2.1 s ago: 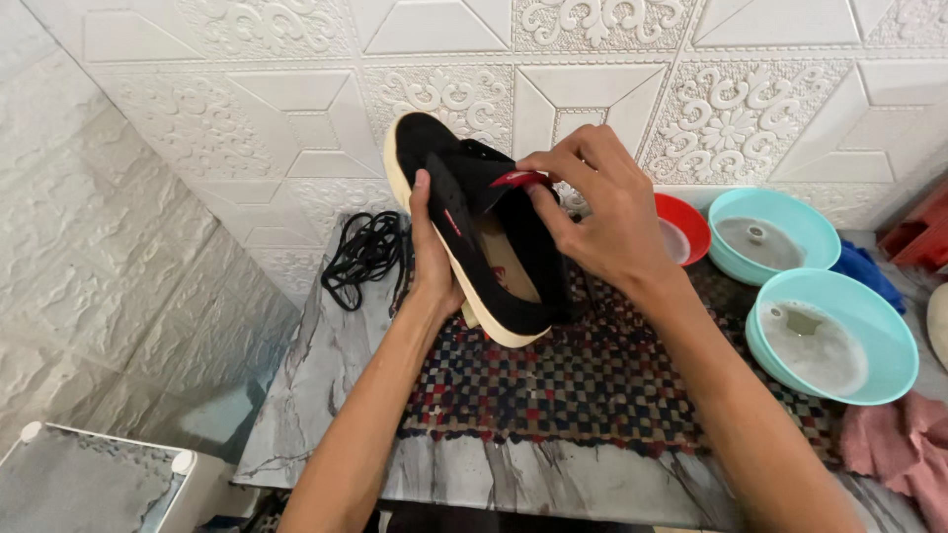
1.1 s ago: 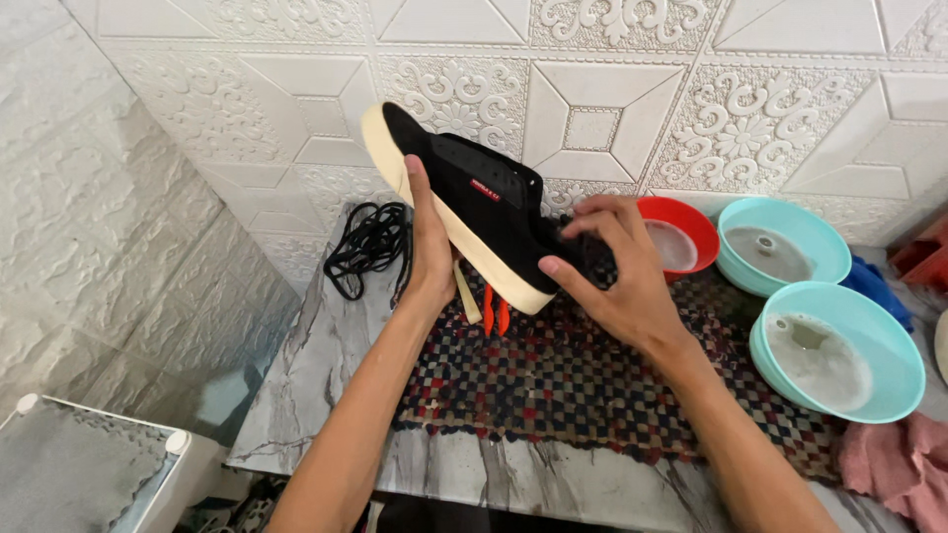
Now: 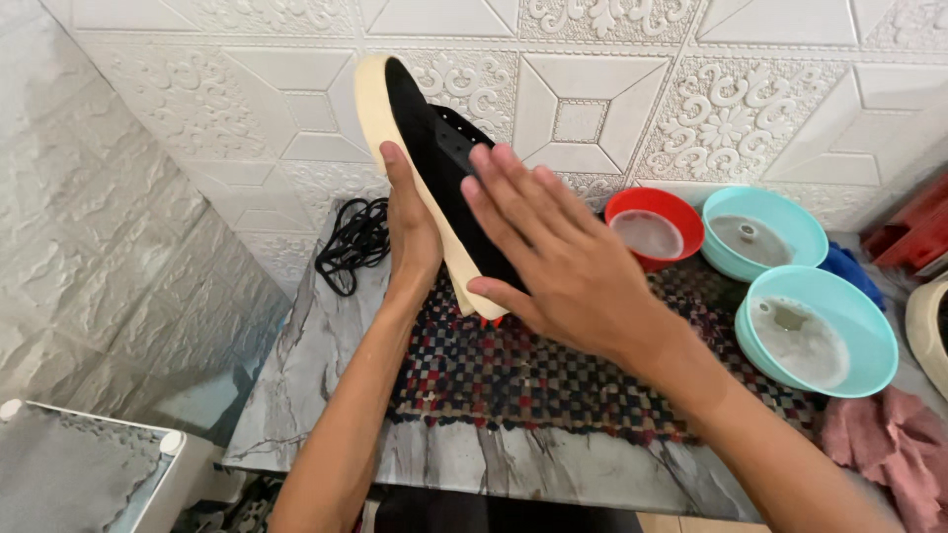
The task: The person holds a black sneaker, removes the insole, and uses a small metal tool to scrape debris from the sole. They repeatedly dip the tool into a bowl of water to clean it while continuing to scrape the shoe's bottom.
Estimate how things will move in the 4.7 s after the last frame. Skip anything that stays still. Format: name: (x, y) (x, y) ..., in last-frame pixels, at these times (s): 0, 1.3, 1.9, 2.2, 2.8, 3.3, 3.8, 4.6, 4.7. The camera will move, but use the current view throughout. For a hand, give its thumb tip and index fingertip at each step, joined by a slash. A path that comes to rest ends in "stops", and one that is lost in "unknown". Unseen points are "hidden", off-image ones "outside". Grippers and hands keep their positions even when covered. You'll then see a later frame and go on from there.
black sneaker with emblem on tongue: (437, 185) (455, 240) (462, 239) (462, 242) (453, 239) (451, 226) (457, 211) (505, 218) (513, 217)
left hand: (386, 157)/(445, 140) (463, 222)/(519, 225) (458, 194)/(531, 198) (482, 194)/(542, 238) (457, 199)/(533, 223) (363, 177)/(493, 167) (357, 178)/(422, 139) (395, 155)/(398, 139) (368, 165)/(396, 151)
right hand: (461, 295)/(462, 188) (473, 378)/(514, 294) (475, 383)/(508, 308) (475, 392)/(502, 331) (479, 393)/(508, 327) (502, 355)/(537, 284) (505, 338)/(568, 241) (613, 298)/(619, 268) (612, 290)/(621, 266)

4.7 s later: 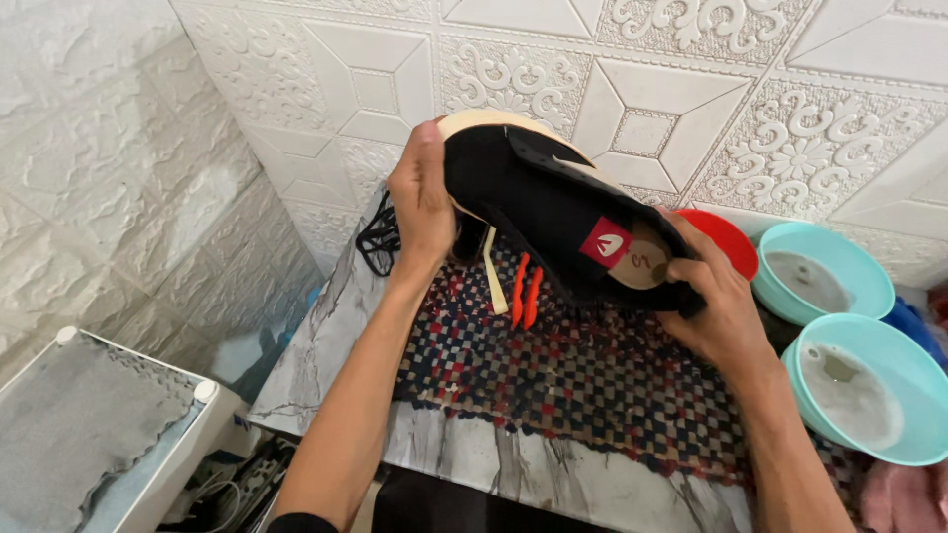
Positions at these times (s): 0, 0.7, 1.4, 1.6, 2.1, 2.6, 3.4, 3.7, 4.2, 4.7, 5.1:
black sneaker with emblem on tongue: (563, 216) (555, 215) (563, 222) (571, 229) (574, 221) (519, 226) (587, 285) (588, 308) (537, 253) (516, 228) (501, 226)
left hand: (429, 145)/(456, 136) (526, 181)/(465, 118) (518, 176)/(463, 117) (548, 255)/(481, 115) (463, 142)/(458, 112) (455, 176)/(511, 160) (560, 236)/(580, 244) (562, 268)/(578, 278) (505, 162)/(573, 178) (451, 174)/(506, 172) (451, 210)/(531, 201)
right hand: (652, 305)/(667, 281) (651, 302)/(666, 284) (645, 316)/(659, 282) (659, 313)/(664, 282) (651, 321)/(681, 268) (541, 385)/(588, 315) (727, 235)/(734, 215) (667, 244)/(742, 189) (663, 263)/(665, 223) (585, 385)/(622, 231) (511, 397)/(591, 247)

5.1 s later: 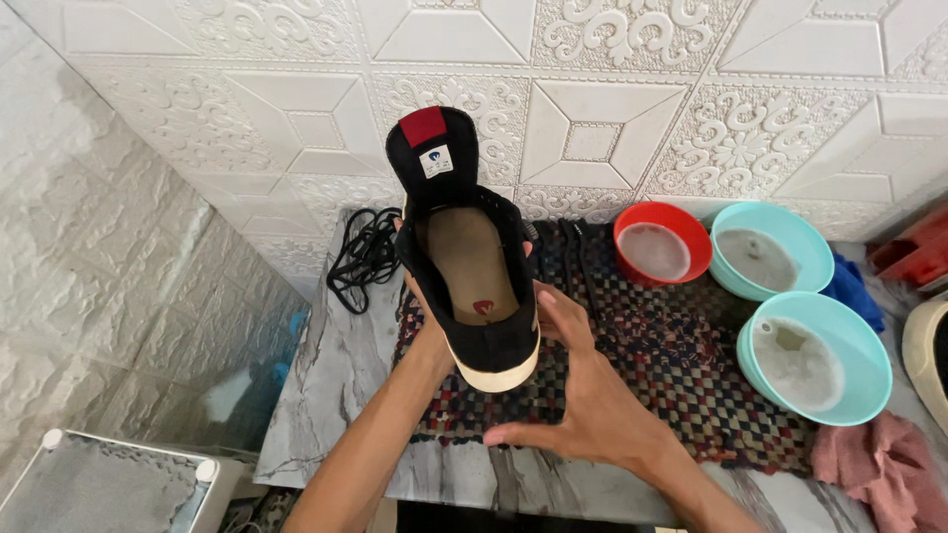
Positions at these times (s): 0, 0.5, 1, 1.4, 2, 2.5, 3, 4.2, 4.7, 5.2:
black sneaker with emblem on tongue: (467, 259) (480, 278) (481, 280) (484, 283) (501, 276) (496, 272) (545, 320) outside outside outside
black sneaker with script on tongue: (929, 355) (929, 355) (929, 355) (929, 355) (929, 355) (929, 355) (929, 355) (929, 355) outside outside
left hand: (415, 250)/(492, 230) (403, 233)/(464, 213) (412, 231)/(470, 208) (411, 240)/(458, 212) (446, 269)/(475, 242) (426, 260)/(454, 230) (477, 291)/(493, 246) outside outside outside
right hand: (497, 446)/(551, 300) (519, 439)/(575, 317) (519, 462)/(511, 408) (524, 459)/(574, 362) (555, 356)/(560, 356) (626, 338)/(620, 331) (600, 465)/(690, 419) outside outside outside

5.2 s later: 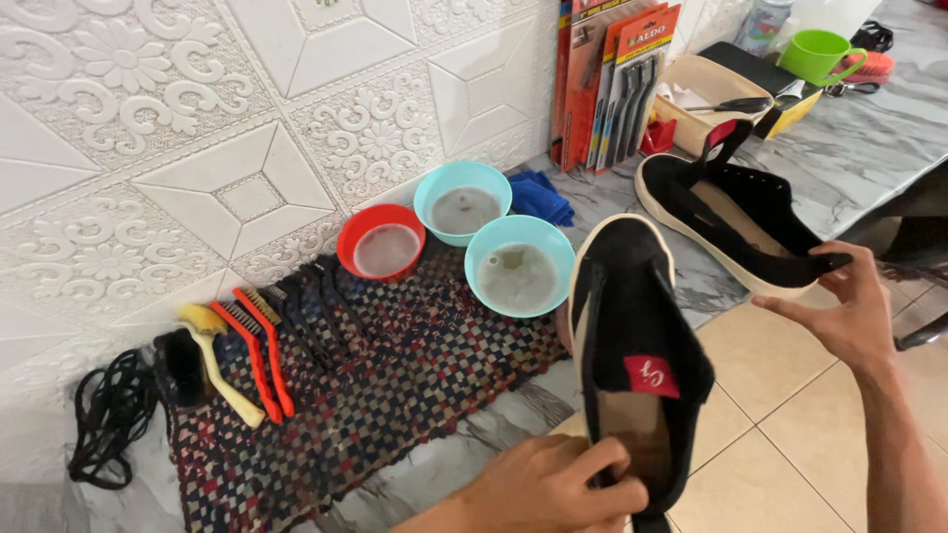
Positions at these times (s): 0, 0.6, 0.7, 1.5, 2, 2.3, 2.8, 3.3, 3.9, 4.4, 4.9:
black sneaker with emblem on tongue: (733, 215) (470, 230) stops
black sneaker with script on tongue: (637, 363) (496, 355) (484, 347) (306, 365) (310, 386) (292, 381) (323, 324) (293, 338) (248, 325) (215, 344) (74, 395)
left hand: (626, 505)/(620, 504) (463, 499)/(465, 523) (449, 496)/(454, 518) (96, 317)/(77, 275) (164, 327)/(155, 298) (229, 456)/(170, 305) (180, 353)/(161, 392) (87, 413)/(261, 336) (195, 390)/(227, 337) (180, 383)/(174, 335) outside
right hand: (761, 307)/(814, 262) (695, 315)/(706, 262) (590, 383)/(548, 284) (368, 398)/(294, 357) (327, 438)/(307, 349) (302, 412)/(303, 325) (312, 390)/(330, 290) (330, 405)/(320, 299) (321, 464)/(307, 317) (301, 455)/(261, 370) (343, 300)/(342, 302)

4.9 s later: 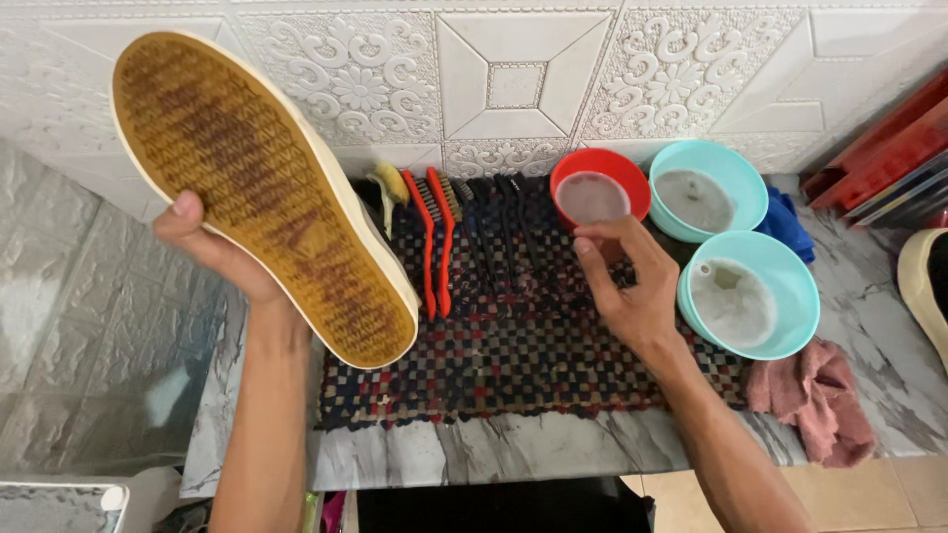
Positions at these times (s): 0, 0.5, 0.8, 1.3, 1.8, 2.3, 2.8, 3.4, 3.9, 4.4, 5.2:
black sneaker with script on tongue: (264, 200) (269, 216) (285, 204) (307, 242) (309, 244) (362, 219) (402, 223) (434, 247) (444, 243) (504, 198) (481, 250)
pink cloth: (812, 397) (812, 397) (812, 397) (924, 487) outside (853, 359) stops
small metal pick: hidden hidden hidden hidden hidden hidden hidden (496, 179) (491, 156) (575, 128) (516, 161)
left hand: (193, 202)/(218, 142) (161, 221)/(192, 155) (195, 204)/(214, 135) (211, 271)/(262, 153) (227, 237)/(281, 185) (307, 221)/(332, 168) (364, 223)/(383, 188) (394, 246)/(421, 205) (411, 252)/(433, 209) (478, 225)/(464, 203) (452, 256)/(455, 252)
right hand: (585, 248)/(581, 249) (648, 295)/(678, 266) (890, 327)/(892, 306) outside/(937, 460) (945, 392)/outside (821, 322)/(816, 303) unknown

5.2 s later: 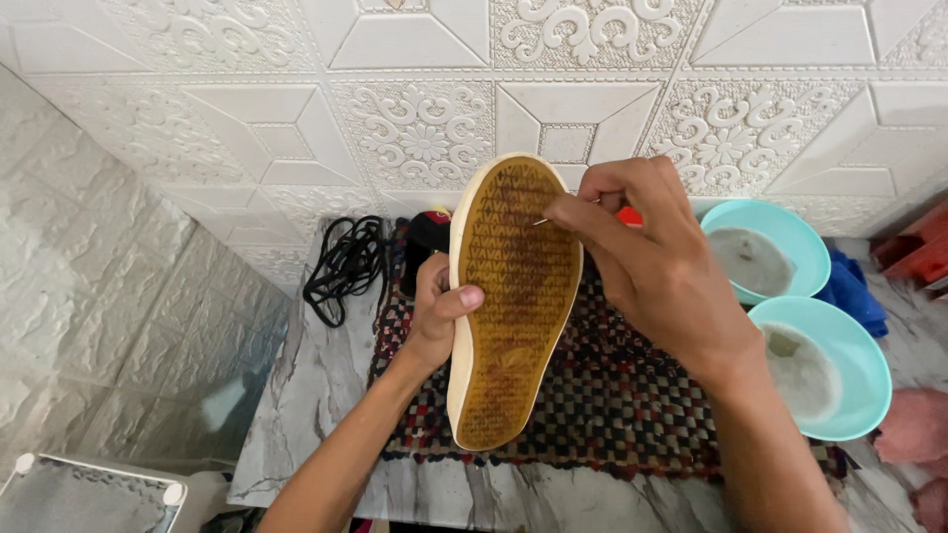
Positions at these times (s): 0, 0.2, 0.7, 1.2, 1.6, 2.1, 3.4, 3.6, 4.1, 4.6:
black sneaker with script on tongue: (511, 296) (508, 303) (513, 309) (505, 309) (512, 316) (520, 320) (507, 330) (506, 329) (495, 320) (497, 318)
small metal pick: (542, 221) (533, 216) (534, 210) (527, 215) (542, 209) (554, 201) (591, 191) (591, 191) (582, 194) (573, 197)
left hand: (483, 300)/(487, 297) (478, 301)/(484, 296) (493, 308)/(490, 313) (479, 300)/(461, 313) (489, 312)/(469, 323) (499, 321)/(467, 329) (489, 329)/(457, 333) (488, 330)/(453, 331) (472, 315)/(434, 318) (474, 301)/(449, 314)
right hand: (576, 226)/(553, 211) (564, 220)/(552, 208) (563, 216)/(555, 206) (547, 220)/(536, 214) (569, 222)/(551, 197) (576, 212)/(570, 200) (608, 202)/(589, 201) (620, 198)/(586, 200) (589, 235)/(614, 229) (596, 213)/(581, 215)

